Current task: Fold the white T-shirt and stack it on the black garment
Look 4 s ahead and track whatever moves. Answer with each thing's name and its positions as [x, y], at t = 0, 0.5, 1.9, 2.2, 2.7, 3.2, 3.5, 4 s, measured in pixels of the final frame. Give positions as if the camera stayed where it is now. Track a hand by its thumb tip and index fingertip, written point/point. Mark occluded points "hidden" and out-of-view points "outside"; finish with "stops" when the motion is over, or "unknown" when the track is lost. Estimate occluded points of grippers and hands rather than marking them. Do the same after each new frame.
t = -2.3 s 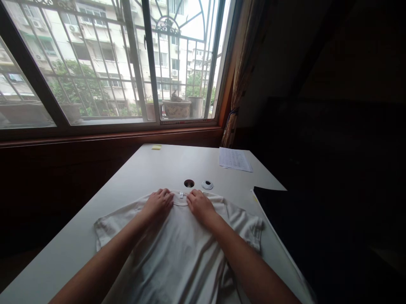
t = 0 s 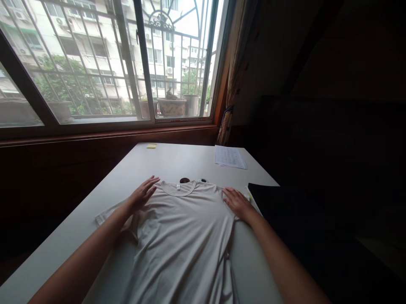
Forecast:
white T-shirt: [183, 238] [187, 237] [182, 236] [183, 230] [184, 220] [184, 212] [185, 210] [184, 209]
left hand: [156, 189]/[160, 180] [108, 225]/[101, 209] [155, 204]/[155, 193] [156, 198]/[157, 187] [160, 188]/[162, 179] [162, 183]/[164, 174] [163, 181]/[165, 173] [163, 179]/[165, 172]
right hand: [226, 199]/[223, 191] [225, 197]/[222, 188] [199, 200]/[200, 190] [199, 197]/[201, 185] [199, 187]/[201, 177] unknown

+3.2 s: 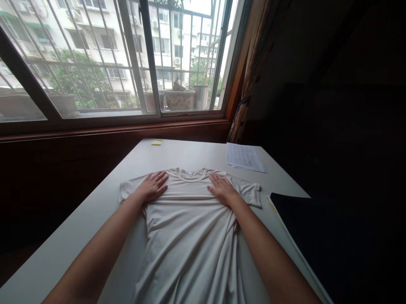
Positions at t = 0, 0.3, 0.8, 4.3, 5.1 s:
white T-shirt: [191, 222] [191, 220] [190, 219] [195, 274] hidden

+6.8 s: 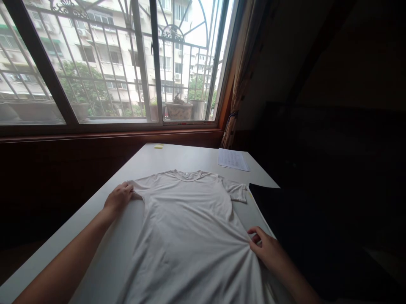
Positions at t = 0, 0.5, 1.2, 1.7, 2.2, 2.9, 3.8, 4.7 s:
white T-shirt: [190, 227] [187, 227] [192, 221] [193, 222] [189, 233] [187, 235] [190, 228] [192, 219]
left hand: [132, 191]/[133, 193] [136, 187]/[141, 182] [171, 191]/[167, 182] [170, 189]/[167, 181] [163, 200]/[162, 190] [174, 195]/[172, 185] [172, 188]/[171, 179] unknown
right hand: [251, 243]/[248, 236] [244, 230]/[242, 232] [216, 190]/[218, 182] [220, 192]/[222, 184] [219, 202]/[220, 192] [197, 197]/[199, 188] [220, 190]/[219, 183] [218, 184]/[218, 176]

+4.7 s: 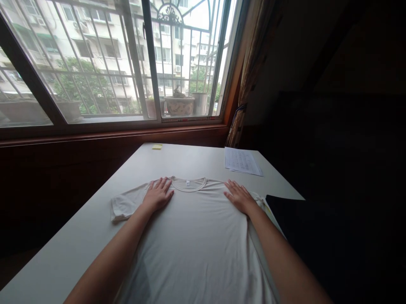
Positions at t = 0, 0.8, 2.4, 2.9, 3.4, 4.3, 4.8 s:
white T-shirt: [195, 236] [193, 232] [189, 257] [185, 266] [181, 275] [183, 258] [184, 255]
right hand: [226, 193]/[225, 183] [232, 188]/[228, 182] outside/[264, 296] unknown

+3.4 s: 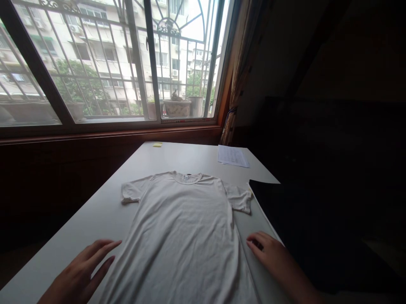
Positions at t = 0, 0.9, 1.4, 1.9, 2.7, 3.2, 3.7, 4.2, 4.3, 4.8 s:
white T-shirt: [182, 231] [182, 228] [183, 227] [182, 226] [186, 222] [184, 224] [184, 226] [180, 223] stops
left hand: [117, 255]/[126, 239] [149, 190]/[150, 182] [147, 191]/[147, 182] [150, 188]/[153, 179] [161, 183]/[159, 175] [160, 183]/[157, 176] [171, 184]/[173, 175] [210, 199]/[212, 190] [210, 200]/[212, 190] [217, 208]/[223, 200]
right hand: [249, 241]/[247, 244] [240, 212]/[239, 213] [236, 200]/[234, 197] [229, 191]/[226, 187] [220, 183]/[221, 179] [232, 185]/[234, 182] [233, 184]/[237, 181] [239, 192]/[239, 186] [240, 191]/[240, 186] [239, 174]/[239, 168]

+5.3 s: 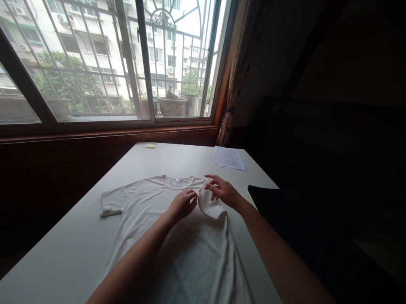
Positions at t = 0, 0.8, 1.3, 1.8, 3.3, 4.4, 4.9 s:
left hand: [196, 200]/[201, 200] [208, 194]/[211, 186] [210, 191]/[213, 184] [208, 183]/[208, 175] [217, 195]/[219, 185] [127, 205]/[131, 195] unknown
right hand: [211, 187]/[208, 179] [230, 214]/[227, 213] [228, 215]/[224, 217] [227, 216]/[225, 217] [219, 232]/[210, 226] [228, 217]/[225, 205] [217, 223]/[212, 210]

